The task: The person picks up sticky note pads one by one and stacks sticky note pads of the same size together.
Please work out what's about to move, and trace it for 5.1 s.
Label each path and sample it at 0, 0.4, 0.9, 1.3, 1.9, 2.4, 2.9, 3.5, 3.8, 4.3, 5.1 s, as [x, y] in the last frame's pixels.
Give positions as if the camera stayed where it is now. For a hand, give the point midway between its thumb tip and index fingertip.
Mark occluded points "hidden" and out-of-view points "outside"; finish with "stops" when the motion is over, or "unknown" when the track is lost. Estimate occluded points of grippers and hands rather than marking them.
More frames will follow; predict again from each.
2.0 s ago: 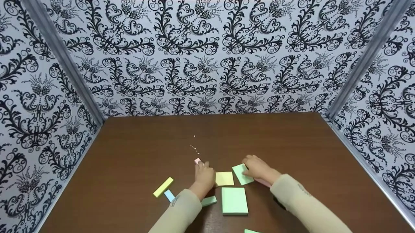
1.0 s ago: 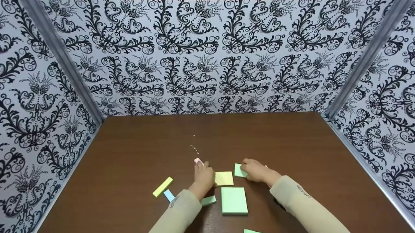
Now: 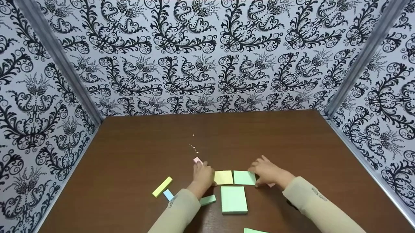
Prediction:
light green rectangular sticky note pad: [244, 178] [244, 178] [243, 179] [240, 171] [226, 178] [225, 178] [226, 178] [224, 177] stops
right hand: [253, 180] [253, 183] [252, 180] [248, 174] [234, 179] [234, 181] stops

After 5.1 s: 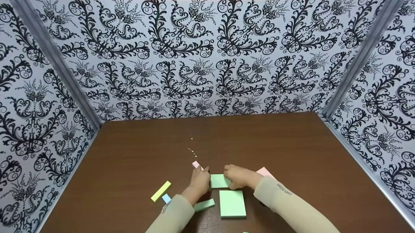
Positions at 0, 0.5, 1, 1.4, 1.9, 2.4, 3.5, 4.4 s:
left hand: [209, 187] [208, 188] [211, 186] [213, 184] [214, 184] [214, 183] [214, 198] [218, 201]
right hand: [231, 185] [232, 185] [229, 184] [229, 184] [230, 185] [230, 184] [249, 193] [245, 195]

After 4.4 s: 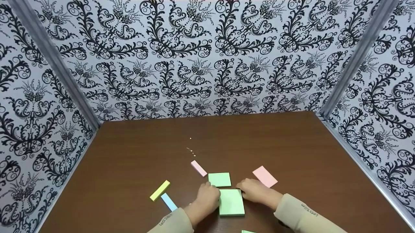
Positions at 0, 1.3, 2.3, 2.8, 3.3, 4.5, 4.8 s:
pink rectangular sticky note pad: [265, 177] [264, 177] [262, 177] [256, 176] [253, 179] [253, 179] [250, 179]
left hand: [216, 200] [208, 184] [213, 187] [209, 184] [209, 183] [210, 186] [211, 186]
right hand: [243, 194] [268, 176] [266, 182] [263, 184] [256, 182] stops

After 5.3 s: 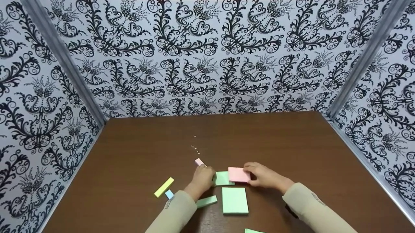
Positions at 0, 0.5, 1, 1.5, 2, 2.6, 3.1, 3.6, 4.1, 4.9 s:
pink rectangular sticky note pad: [239, 175] [232, 177] [228, 177] [227, 178] [225, 178] stops
right hand: [248, 178] [239, 181] [236, 182] [234, 182] [234, 182] [234, 182] [233, 182] stops

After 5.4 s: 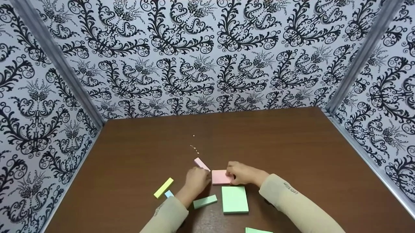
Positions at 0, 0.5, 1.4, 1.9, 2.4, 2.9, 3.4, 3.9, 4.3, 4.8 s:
light green rectangular sticky note pad: [257, 231] [257, 231] [257, 231] [257, 231] [257, 231] [257, 231] outside [253, 232] [252, 230] [249, 215]
left hand: [209, 180] [213, 183] [204, 177] [165, 187] [166, 190] [170, 187] [180, 180] [182, 183] [183, 183] [188, 186]
right hand: [230, 181] [231, 181] [232, 182] [232, 181] [234, 179] [249, 186] outside [264, 232] outside [260, 216]

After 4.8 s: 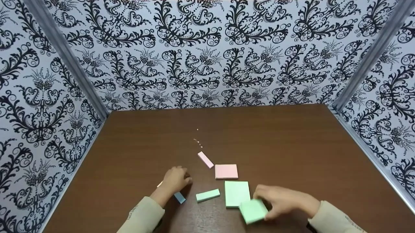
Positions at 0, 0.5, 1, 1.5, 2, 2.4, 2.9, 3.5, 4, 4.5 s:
light green rectangular sticky note pad: [254, 211] [243, 171] [234, 169] [230, 170] [228, 171] stops
left hand: [191, 179] [205, 181] [212, 180] [214, 180] stops
right hand: [262, 211] [250, 176] [240, 174] [235, 172] stops

